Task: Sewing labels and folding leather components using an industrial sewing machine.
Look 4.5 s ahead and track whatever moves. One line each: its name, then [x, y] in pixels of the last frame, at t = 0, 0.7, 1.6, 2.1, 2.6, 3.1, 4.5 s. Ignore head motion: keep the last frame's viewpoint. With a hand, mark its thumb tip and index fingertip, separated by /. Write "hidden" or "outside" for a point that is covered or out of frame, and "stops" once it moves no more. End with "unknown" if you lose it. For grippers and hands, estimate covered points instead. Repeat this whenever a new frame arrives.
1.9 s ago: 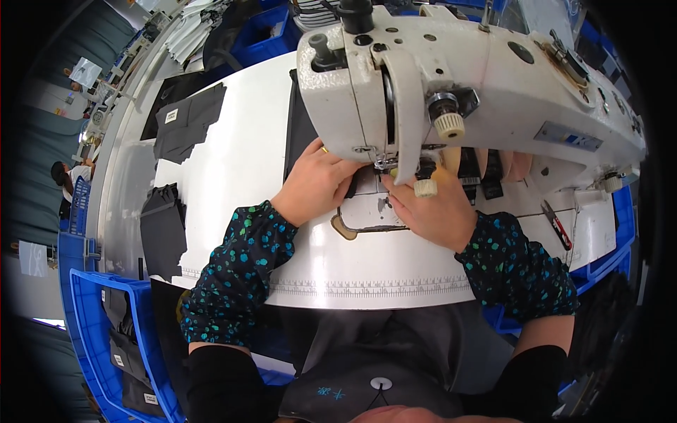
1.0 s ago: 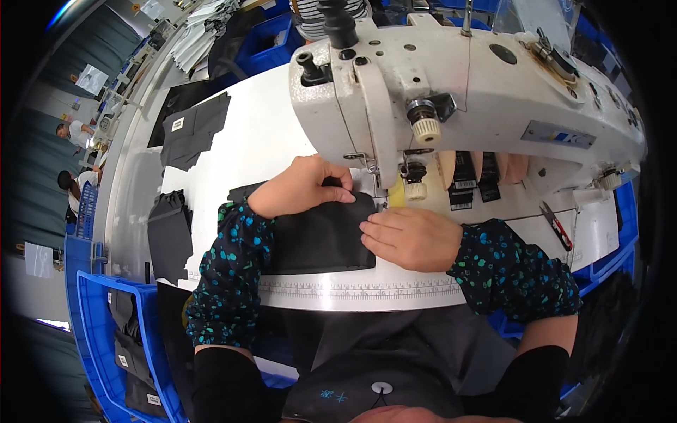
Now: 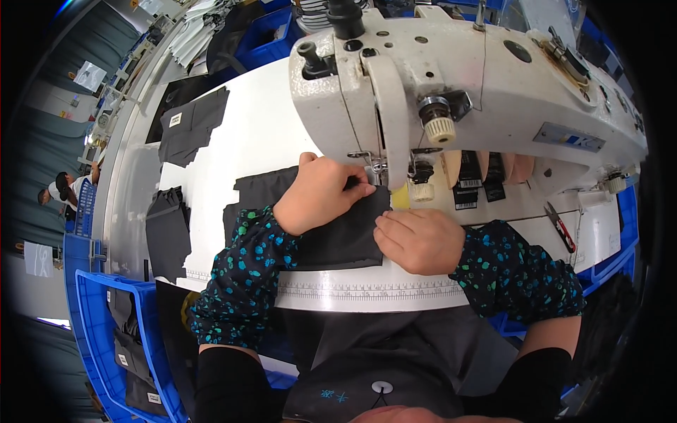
dark gray sewn fabric pouch lining: [323, 233] [326, 222] [299, 198] [299, 198] [295, 179] [297, 177] [285, 161]
left hand: [367, 190]/[358, 188] [370, 178]/[364, 168] [358, 260]/[372, 227] [365, 242]/[369, 237] [370, 208]/[369, 200] [356, 224]/[378, 207] [353, 186]/[370, 174]
right hand: [391, 245]/[386, 232] [395, 233]/[387, 221] [392, 254]/[393, 248] [394, 247]/[398, 243] [397, 212]/[393, 205] [405, 214]/[388, 201] [395, 196]/[403, 196]

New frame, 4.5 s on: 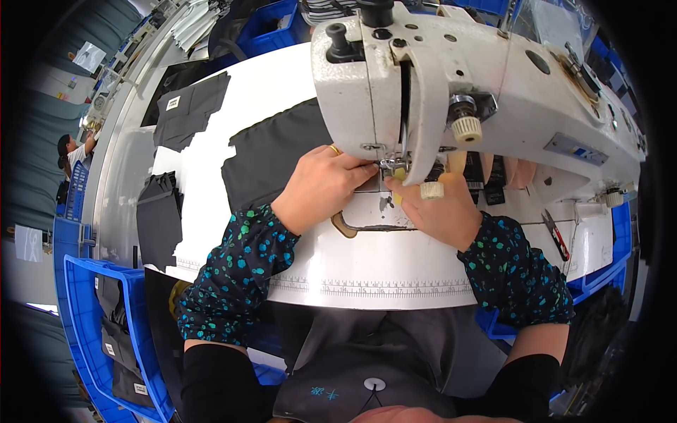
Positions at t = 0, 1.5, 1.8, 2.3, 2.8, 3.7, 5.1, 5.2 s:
dark gray sewn fabric pouch lining: [286, 150] [352, 311] [365, 310] [340, 320] [346, 322] [322, 228] [335, 211] [348, 211]
left hand: [354, 180]/[371, 169] [279, 324]/[284, 309] [333, 299]/[342, 277] [319, 298]/[314, 291] [323, 278]/[324, 276] [358, 178]/[354, 170] [365, 166]/[365, 145] [360, 165]/[356, 143]
right hand: [396, 193]/[404, 194] [409, 346]/[391, 339] [407, 346]/[389, 334] [376, 332]/[394, 269] [374, 299]/[380, 296] [377, 248]/[377, 241] [386, 235]/[388, 224] [388, 235]/[388, 222]

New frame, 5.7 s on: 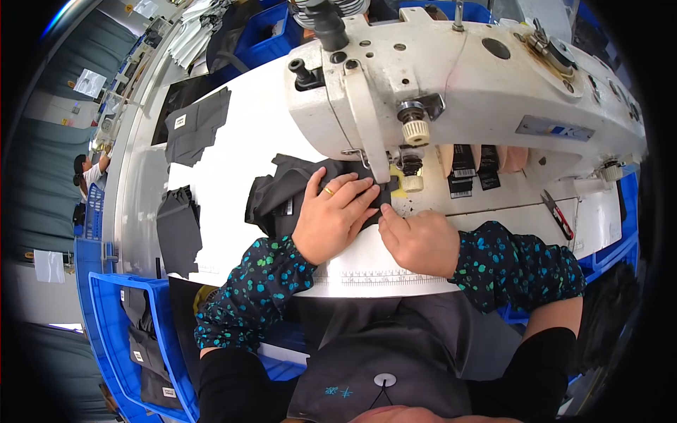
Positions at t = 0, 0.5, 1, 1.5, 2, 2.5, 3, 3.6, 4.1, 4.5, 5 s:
dark gray sewn fabric pouch lining: [307, 190] [285, 165] [284, 164] [298, 235] [320, 268] [334, 297] [334, 292] [343, 318] [329, 321] [253, 278] [334, 224]
left hand: [371, 212]/[375, 188] [361, 170]/[355, 166] [357, 167]/[357, 164] [367, 263]/[382, 249] [319, 270]/[306, 260] [318, 287]/[320, 264] [306, 258]/[309, 263] [319, 290]/[321, 290] [300, 285]/[304, 287] [251, 218]/[250, 216] [361, 175]/[360, 163]
right hand: [395, 235]/[389, 220] [393, 214]/[391, 203] [395, 215]/[389, 199] [364, 225]/[366, 212] [350, 267]/[337, 258] [383, 297]/[365, 293] [396, 318]/[389, 314] [368, 303]/[373, 297] [347, 308]/[348, 302] [304, 291]/[297, 281] [384, 237]/[378, 226]

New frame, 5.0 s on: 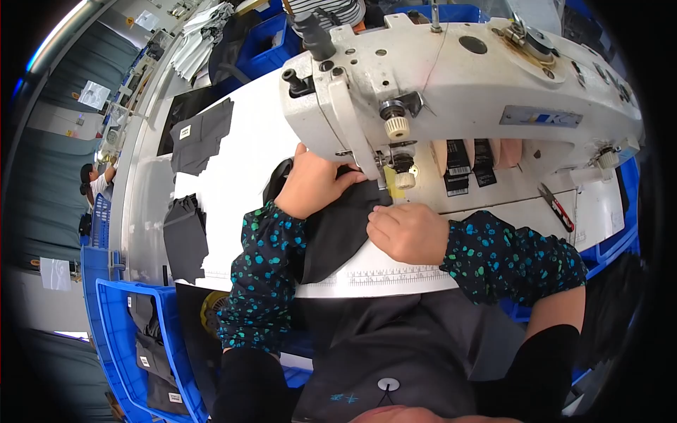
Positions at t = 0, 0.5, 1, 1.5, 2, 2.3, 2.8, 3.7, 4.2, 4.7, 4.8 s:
dark gray sewn fabric pouch lining: [333, 227] [332, 223] [331, 218] [306, 194] [289, 175] [284, 171] [290, 162] [332, 238] [388, 239] [616, 263] [620, 288]
left hand: [358, 179]/[356, 167] [361, 168]/[368, 150] [356, 165]/[364, 149] [363, 217]/[367, 188] [355, 181]/[354, 170] [354, 172]/[346, 174] [354, 172]/[353, 165] [268, 236]/[269, 242] [303, 231]/[300, 237] [289, 231]/[288, 239] [290, 231]/[289, 240]
right hand: [383, 237]/[376, 228] [385, 232]/[380, 221] [383, 227]/[379, 217] [389, 235]/[383, 221] [385, 218]/[380, 204] [383, 215]/[383, 204] [390, 214]/[385, 203] [404, 240]/[421, 243] [383, 296]/[372, 246] [610, 317]/[627, 287] [617, 308]/[632, 284]

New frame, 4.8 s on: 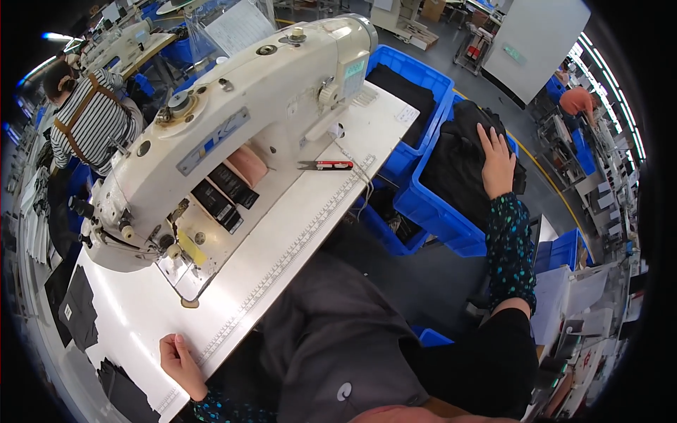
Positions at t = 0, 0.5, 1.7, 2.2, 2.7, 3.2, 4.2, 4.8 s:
dark gray fabric panel with white label: [78, 309] [78, 309] [91, 328] [92, 323] [93, 325] [93, 329] [153, 344] [179, 309]
plain dark gray fabric panel: [127, 393] [127, 393] [127, 393] [127, 393] [127, 393] [127, 393] [132, 396] [196, 365]
left hand: [174, 335]/[180, 342] [187, 327]/[187, 329] [118, 321]/[119, 324] [110, 310]/[111, 317] [110, 313]/[110, 319] [106, 320]/[110, 324] [114, 371]/[111, 369] [179, 314]/[176, 309]
right hand: [481, 155]/[476, 128] [454, 186]/[461, 170] [261, 258]/[247, 241] [255, 266]/[245, 248] [254, 265]/[243, 249] [252, 264]/[242, 252] [225, 331]/[209, 315] [236, 322]/[219, 315]

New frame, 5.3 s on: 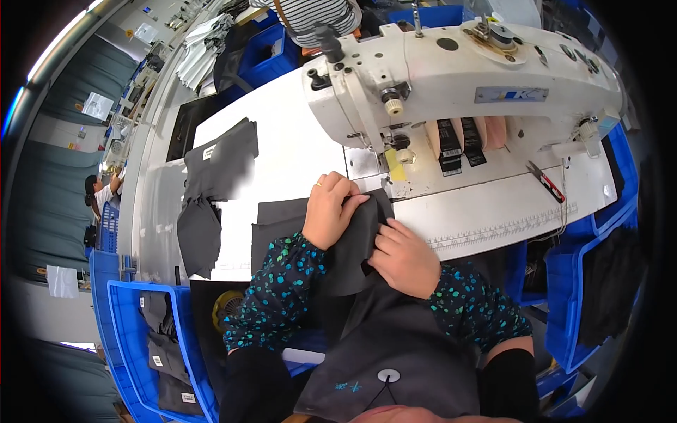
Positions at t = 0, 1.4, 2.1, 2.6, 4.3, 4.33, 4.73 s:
dark gray fabric panel with white label: [284, 214] [294, 175] [293, 174] [293, 173] hidden hidden hidden
plain dark gray fabric panel: [333, 254] [341, 212] [343, 214] [339, 211] [314, 225] [316, 224] [326, 208]
left hand: [363, 196]/[353, 192] [367, 188]/[359, 183] [363, 199]/[361, 188] [362, 192]/[359, 186] [360, 184]/[362, 180] [365, 182]/[366, 177] [371, 170]/[371, 170]
right hand: [373, 262]/[372, 256] [376, 192]/[371, 193] [379, 193]/[374, 189] [381, 195]/[379, 191] [367, 241]/[377, 237] [373, 243]/[383, 235] [398, 204]/[388, 196]

